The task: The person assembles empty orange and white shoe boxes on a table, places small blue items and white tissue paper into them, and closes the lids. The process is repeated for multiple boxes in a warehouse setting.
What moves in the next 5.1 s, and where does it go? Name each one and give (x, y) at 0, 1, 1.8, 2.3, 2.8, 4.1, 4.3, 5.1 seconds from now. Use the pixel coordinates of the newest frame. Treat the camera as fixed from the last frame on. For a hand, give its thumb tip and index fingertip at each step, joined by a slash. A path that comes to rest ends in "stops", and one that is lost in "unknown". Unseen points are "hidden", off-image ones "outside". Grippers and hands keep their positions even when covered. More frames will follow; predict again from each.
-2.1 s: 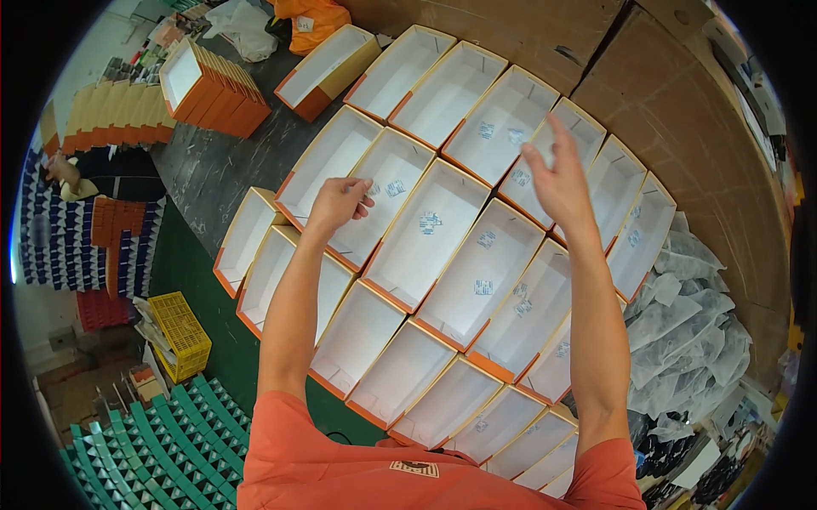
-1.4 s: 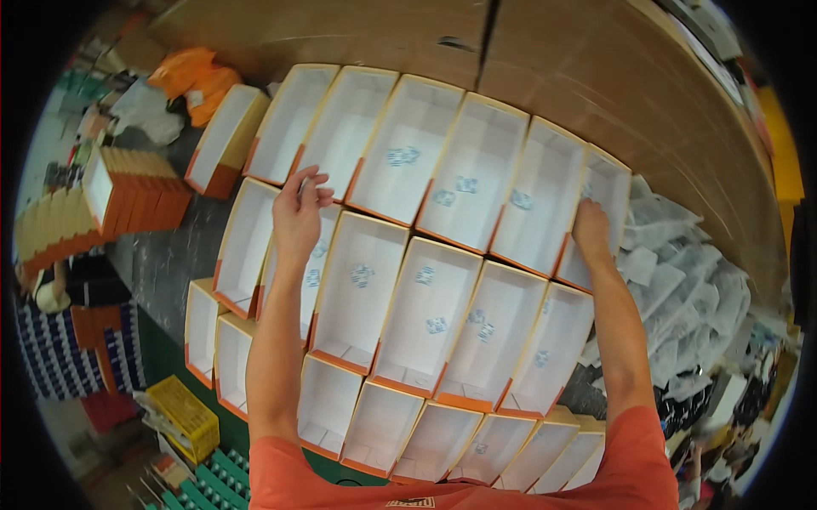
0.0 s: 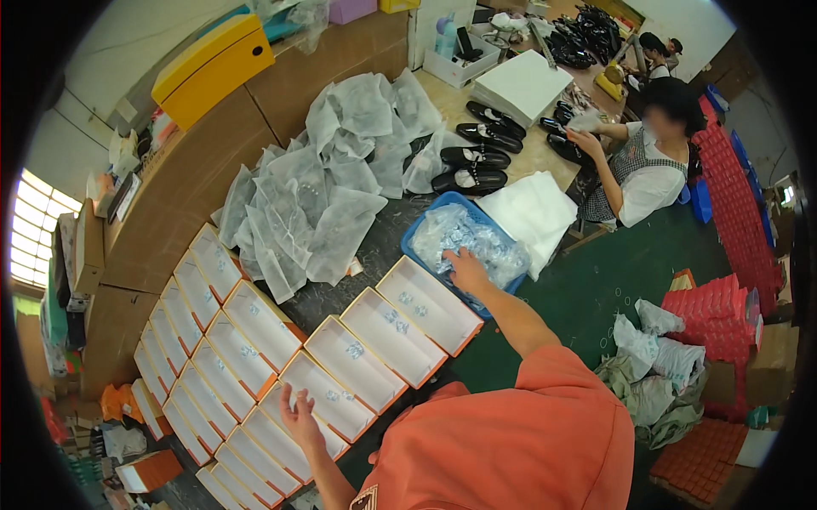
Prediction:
handful of small blue-white sachets: (277, 411) (563, 414) (325, 500) (248, 500) (251, 501) (235, 501) (209, 471) (242, 495)
left hand: (297, 395)/(285, 386) (281, 410)/(282, 381) (243, 474)/(243, 466) (247, 498)/(243, 493) (245, 497)/(244, 492) (225, 497)/(228, 492) (205, 471)/(205, 466) (238, 494)/(235, 486)
right hand: (453, 275)/(445, 249) (295, 405)/(290, 392) (221, 466)/(218, 457) (229, 458)/(241, 460) (236, 456)/(243, 457) (240, 452)/(246, 446) (243, 444)/(247, 439) (153, 382)/(156, 376)

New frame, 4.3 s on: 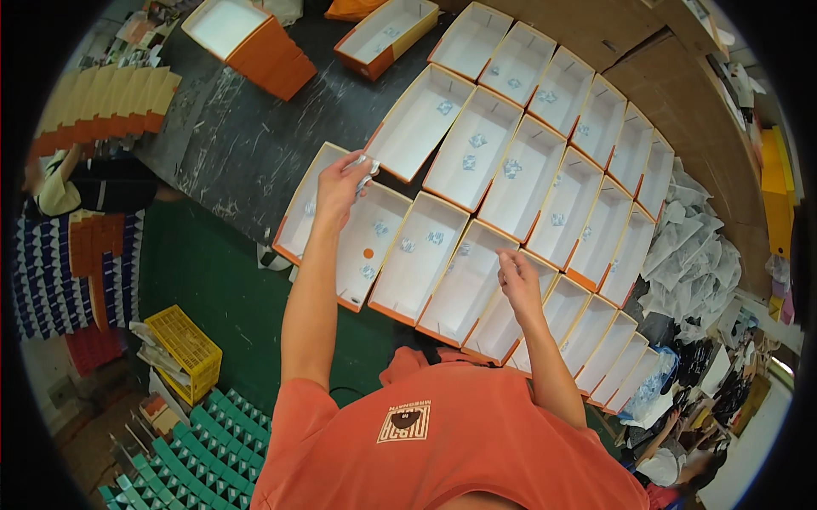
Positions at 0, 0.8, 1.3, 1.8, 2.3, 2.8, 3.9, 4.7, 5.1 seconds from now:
handful of small blue-white sachets: (365, 172) (382, 264) (461, 309) (529, 347) (579, 375) (489, 300) hidden hidden hidden
black shoe in white bag: hidden hidden hidden hidden hidden hidden (666, 225) (649, 309) (625, 363)
black shoe in white bag: hidden hidden hidden hidden hidden hidden (689, 327) (665, 378) (644, 374)
left hand: (369, 168)/(362, 159) (384, 258)/(382, 240) (531, 332)/(542, 323) (589, 398)/(602, 393) (582, 373)/(586, 361) (487, 302)/(485, 288) (667, 246)/(664, 226) (649, 344)/(646, 328) (614, 391)/(628, 379)
right hand: (500, 259)/(497, 255) (502, 59)/(498, 58) (544, 304)/(518, 298) (588, 370)/(576, 357) (586, 369)/(575, 366) (559, 325)/(555, 328) (680, 317)/(682, 333) (664, 387)/(665, 374) (655, 353)/(652, 345)

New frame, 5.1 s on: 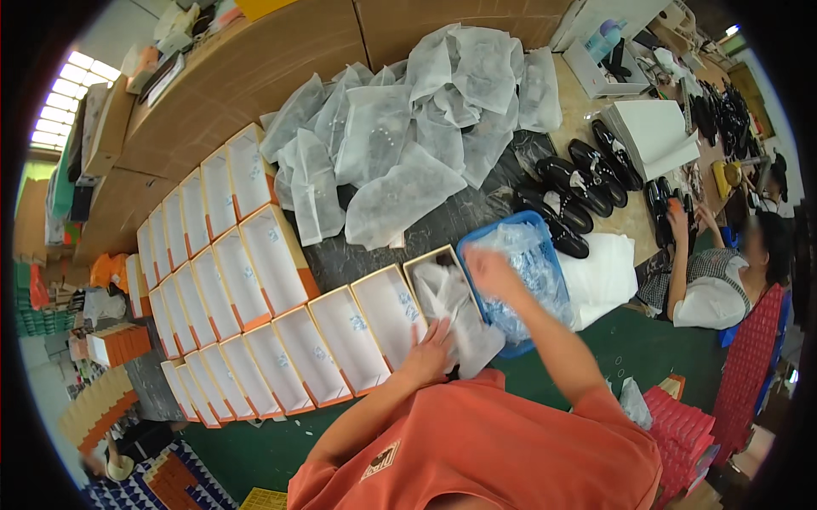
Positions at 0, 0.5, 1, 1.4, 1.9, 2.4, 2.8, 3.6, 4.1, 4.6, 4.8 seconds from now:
black shoe in white bag: (400, 198) (415, 209) (380, 335) (389, 314) stops
black shoe in white bag: (489, 140) (495, 162) (426, 296) (402, 308) stops
black shoe in white bag: (374, 134) (374, 134) (374, 134) (374, 134) (381, 189) (295, 359) (300, 338) (302, 351) (345, 334) stops
black shoe in white bag: hidden hidden hidden (454, 137) (440, 167) (362, 317) (325, 223) (325, 223) (325, 223) (340, 182) (251, 243)
black shoe in white bag: hidden hidden hidden hidden hidden (409, 176) (403, 163) (457, 234) (353, 329) stops
black shoe in white bag: hidden hidden hidden hidden hidden hidden (432, 75) (432, 75) (432, 75) (452, 107) (425, 188)
left hand: (446, 354)/(454, 326) (392, 221)/(388, 200) (366, 330)/(367, 319) (382, 254)/(363, 238) (380, 217)/(385, 211) (302, 363)/(312, 352) (310, 357)/(300, 350) (306, 364)/(313, 348) (367, 358)/(348, 342) (344, 224)/(337, 218) (307, 264)/(294, 245)
right hand: (471, 261)/(466, 254) (490, 180)/(490, 178) (440, 304)/(434, 289) (450, 173)/(456, 175) (446, 201)/(444, 193) (396, 306)/(393, 290) (406, 178)/(416, 163) (460, 251)/(450, 233) (390, 240)/(395, 235) (455, 148)/(457, 140) (448, 216)/(440, 204)

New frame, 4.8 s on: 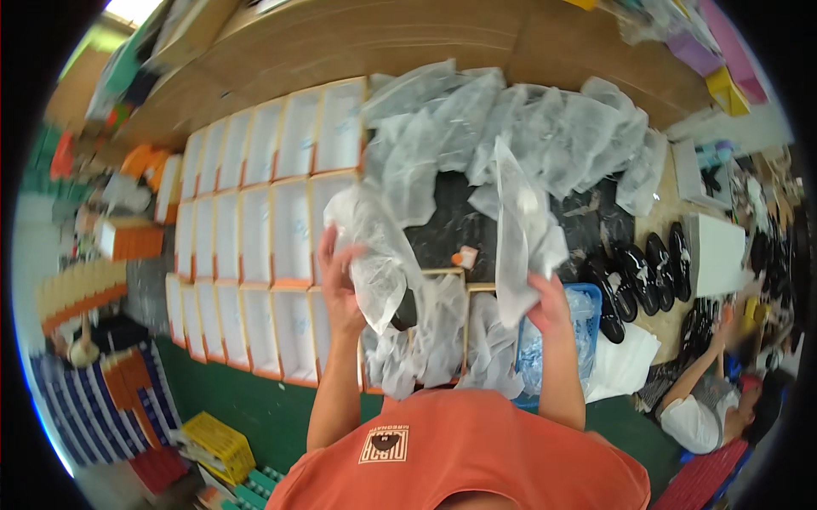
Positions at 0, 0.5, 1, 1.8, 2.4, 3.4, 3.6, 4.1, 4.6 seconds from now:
black shoe in white bag: (377, 259) (314, 359) (320, 349) (329, 335) stops
black shoe in white bag: (523, 232) (351, 349) (347, 343) (341, 333) stops
black shoe in white bag: (411, 172) (411, 172) (411, 172) (342, 247) (327, 230) stops
black shoe in white bag: hidden (582, 160) (588, 141) (397, 245) (341, 229) stops
black shoe in white bag: (466, 121) (466, 121) (466, 121) (466, 121) (470, 117) (284, 319) (286, 318) (285, 324) (285, 329)
black shoe in white bag: hidden hidden hidden (602, 154) (604, 159) (290, 317) (295, 324) stops
black shoe in white bag: hidden hidden (499, 132) (499, 132) (499, 132) (499, 132) (499, 132) (496, 123) (377, 268)
black shoe in white bag: hidden hidden hidden hidden hidden hidden (591, 121) (600, 121) (512, 209)
left hand: (382, 262)/(375, 238) (321, 352)/(314, 336) (399, 232)/(374, 212) (322, 258)/(327, 256) (449, 149)/(430, 132) (295, 345)/(282, 328) (305, 339)/(284, 324) (489, 139)/(471, 128) (355, 261)/(384, 259)
right hand: (529, 263)/(522, 245) (361, 351)/(362, 330) (567, 166)/(574, 173) (411, 247)/(412, 223) (612, 176)/(613, 180) (294, 360)/(297, 325) (414, 267)/(417, 246) (586, 139)/(592, 154) (518, 250)/(509, 232)

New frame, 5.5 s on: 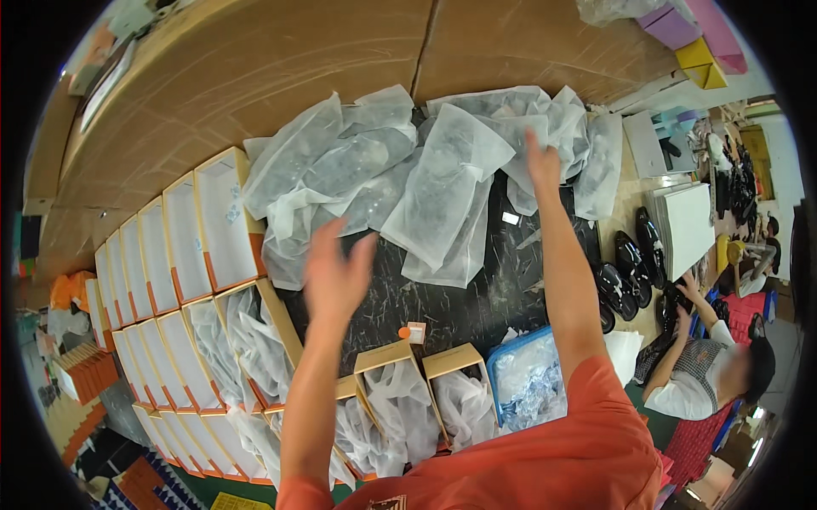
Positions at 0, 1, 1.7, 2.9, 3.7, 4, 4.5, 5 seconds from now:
black shoe in white bag: (443, 182) (334, 381) (181, 356) (184, 378) stops
black shoe in white bag: (536, 153) (459, 184) (191, 371) stops
black shoe in white bag: (294, 236) (294, 236) (294, 236) (330, 368) (234, 434) (229, 436) (230, 446) (231, 458)
black shoe in white bag: hidden hidden (465, 203) (482, 221) (234, 454) stops
black shoe in white bag: (453, 249) (453, 249) (453, 249) (453, 249) (453, 249) (453, 249) (400, 273) (355, 460)
black shoe in white bag: hidden hidden (553, 130) (553, 130) (553, 130) (553, 130) (552, 124) (526, 294)
left hand: (358, 243)/(332, 223) (318, 392)/(328, 375) (201, 360)/(184, 351) (332, 403)/(367, 377) (245, 455)/(233, 443) (253, 442)/(234, 437) (399, 291)/(372, 280) (335, 451)/(338, 420)
right hand: (525, 137)/(548, 150) (458, 212)/(470, 183) (326, 335)/(319, 310) (502, 228)/(499, 217) (247, 489)/(233, 466) (363, 437)/(348, 418) (539, 166)/(550, 163) (503, 330)/(493, 298)

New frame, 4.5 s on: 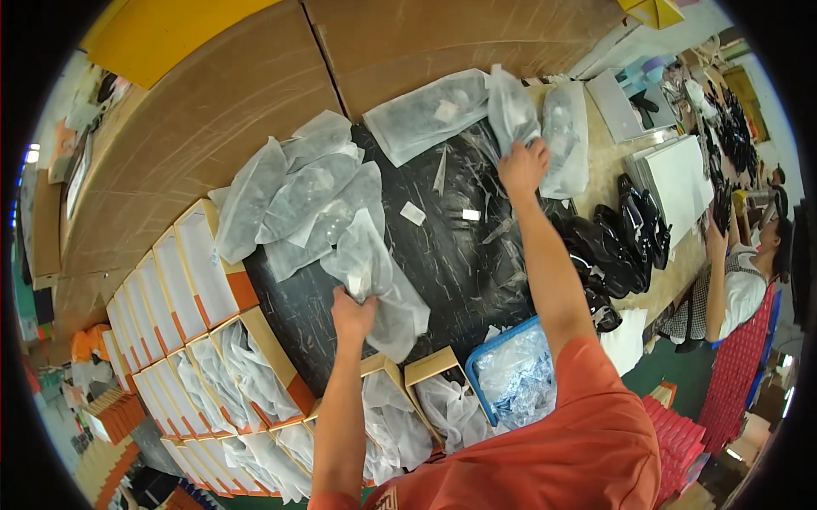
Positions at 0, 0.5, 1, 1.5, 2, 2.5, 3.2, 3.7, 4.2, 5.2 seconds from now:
black shoe in white bag: (375, 283) (334, 475) (227, 475) (214, 459) stops
black shoe in white bag: (513, 115) (480, 296) (234, 456) (223, 454) stops
black shoe in white bag: (306, 195) (306, 195) (306, 195) (306, 195) (303, 187) (295, 364) (183, 382) stops
black shoe in white bag: (564, 139) (564, 139) (564, 139) (564, 139) (549, 128) (419, 286) (188, 384) (186, 376) stops
black shoe in white bag: (250, 200) (250, 200) (250, 200) (250, 200) (250, 200) (250, 200) (250, 200) (250, 200) (277, 235) (203, 464)
black shoe in white bag: (428, 115) (428, 115) (428, 115) (428, 115) (428, 115) (428, 115) (428, 115) (428, 115) (468, 152) (190, 490)
left hand: (379, 299)/(355, 291) (322, 452)/(327, 424) (224, 461)/(221, 455) (222, 437)/(208, 434) (317, 213)/(306, 176) (294, 372)/(291, 351) (174, 395)/(178, 391) (207, 349)/(190, 337) (278, 262)/(262, 244) (207, 464)/(206, 455)
right hand: (511, 159)/(522, 154) (470, 332)/(461, 300) (246, 456)/(249, 445) (415, 308)/(420, 287) (530, 160)/(549, 139) (427, 317)/(408, 297) (189, 421)/(178, 395) (423, 173)/(426, 179) (467, 172)/(467, 169) (219, 486)/(211, 465)

